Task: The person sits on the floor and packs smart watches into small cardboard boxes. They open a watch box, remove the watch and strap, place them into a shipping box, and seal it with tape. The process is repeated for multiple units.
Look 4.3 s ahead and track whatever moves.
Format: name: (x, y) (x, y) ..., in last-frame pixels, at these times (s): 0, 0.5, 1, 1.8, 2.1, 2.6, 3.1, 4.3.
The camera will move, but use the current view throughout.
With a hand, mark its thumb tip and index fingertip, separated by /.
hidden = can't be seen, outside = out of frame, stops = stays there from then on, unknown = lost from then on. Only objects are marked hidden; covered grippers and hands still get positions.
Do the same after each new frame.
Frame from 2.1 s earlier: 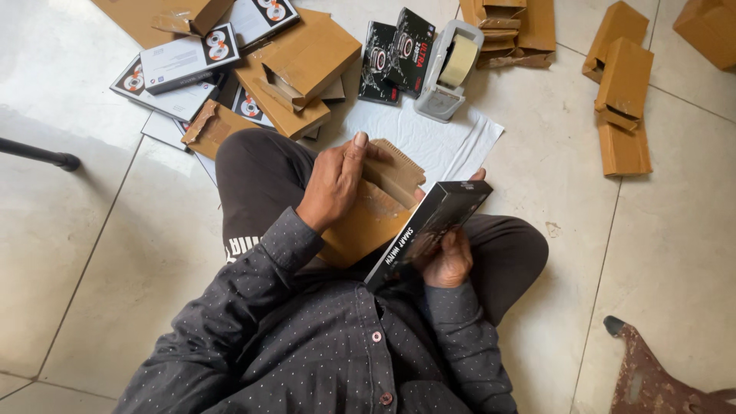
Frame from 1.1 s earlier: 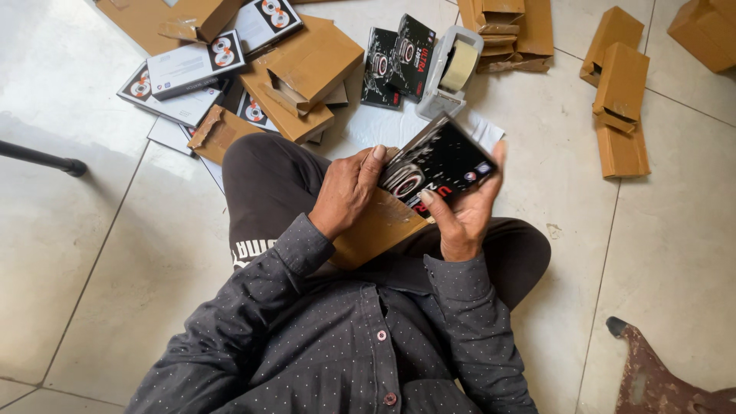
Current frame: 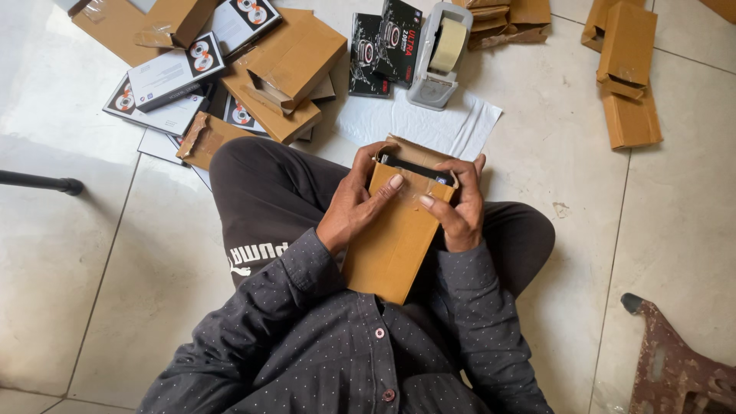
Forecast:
brown cardboard shipping box: (394, 230) (393, 237) (388, 240) (396, 244) (395, 247) (394, 239) (397, 194) (399, 156)
left hand: (401, 179)/(392, 143) (399, 192)/(392, 179) (370, 167)/(384, 172) (400, 175)/(401, 182) (406, 207)/(400, 185) (410, 198)/(406, 177) (410, 152)/(406, 142) (413, 120)/(409, 109)
right hand: (427, 197)/(437, 166) (421, 208)/(425, 182) (414, 209)/(429, 185) (439, 183)/(433, 186) (436, 195)/(429, 190) (431, 185)/(425, 182) (444, 146)/(446, 139) (430, 108)/(428, 119)

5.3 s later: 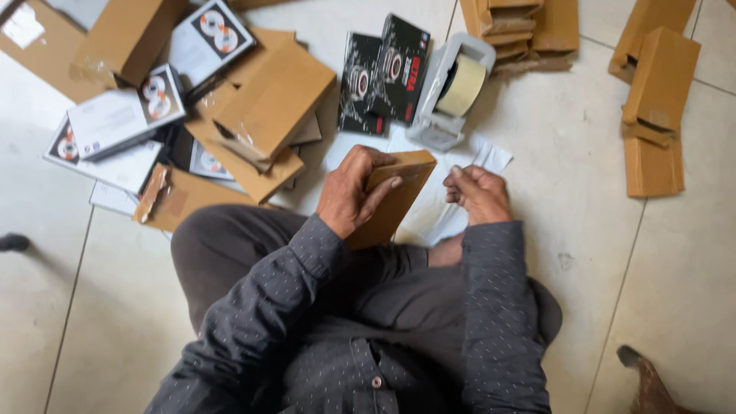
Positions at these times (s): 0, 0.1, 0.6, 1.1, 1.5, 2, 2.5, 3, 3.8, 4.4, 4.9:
brown cardboard shipping box: (391, 198) (402, 196) (425, 237) (431, 247) (423, 271) (418, 255) (415, 265) (413, 260) (408, 258) (410, 264) (383, 208)
left hand: (400, 182)/(391, 161) (408, 193)/(400, 170) (426, 251)/(413, 225) (419, 275)/(451, 238) (410, 275)/(439, 233) (382, 286)/(367, 232) (402, 250)/(362, 228) (396, 236)/(372, 207) (385, 221)/(373, 212) (373, 216)/(353, 190) (388, 271)/(376, 246)
right hand: (457, 172)/(452, 182) (470, 190)/(463, 199) (444, 238)/(445, 248) (430, 258)/(441, 258) (433, 256)/(452, 245) (485, 264)/(505, 240) (482, 252)/(473, 249) (446, 245)/(474, 238) (459, 237)/(462, 237) (472, 243)/(468, 240) (440, 254)/(420, 236)

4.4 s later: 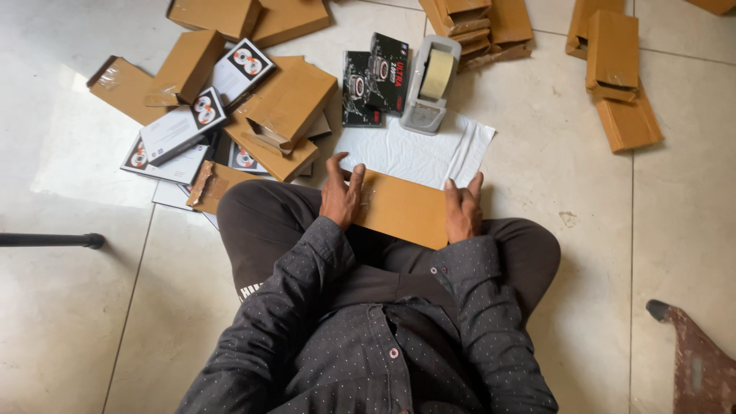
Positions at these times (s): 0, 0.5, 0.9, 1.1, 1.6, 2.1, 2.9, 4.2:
brown cardboard shipping box: (403, 208) (371, 166) (344, 121) (350, 101) outside (341, 25) hidden hidden
brown cardboard box with tape remnants: (185, 68) (185, 68) (185, 68) (185, 68) (185, 68) (185, 68) (185, 68) (144, 116)
brown cardboard box with taped end: (215, 14) (215, 14) (215, 14) (215, 14) (215, 14) (215, 14) (215, 14) (198, 56)
white-backed smart watch box: (183, 127) (183, 127) (183, 127) (183, 127) (183, 127) (183, 127) (183, 127) (206, 153)
white-backed smart watch box: (240, 71) (240, 71) (240, 71) (240, 71) (240, 71) (240, 71) (240, 71) (245, 102)
left hand: (360, 165)/(345, 155) (381, 207)/(373, 201) (347, 162)/(341, 158) (344, 131)/(340, 131) (333, 20)/(336, 32) (333, 51)/(337, 58) (379, 154)/(380, 165) (266, 116)/(275, 101)
right hand: (449, 182)/(451, 188) (424, 193)/(409, 189) (364, 237)/(382, 204) (352, 253)/(358, 203) (349, 254)/(357, 215) (349, 248)/(355, 207) (342, 246)/(351, 210) (346, 251)/(350, 206)

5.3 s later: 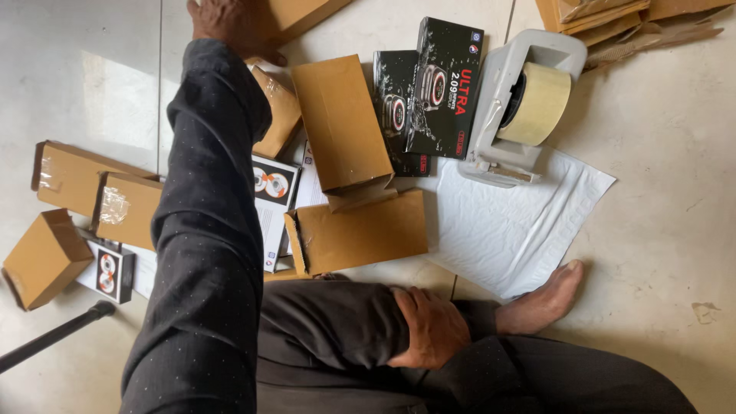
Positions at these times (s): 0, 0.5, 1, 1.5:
closed brown cardboard box: (299, 14) (98, 127) outside hidden
left hand: (282, 64)/outside (137, 128)/(177, 105) (281, 318)/(357, 275) (324, 366)/(410, 343)
right hand: (388, 361)/(400, 288) (402, 358)/(408, 288) (404, 352)/(412, 292) (401, 336)/(411, 283)

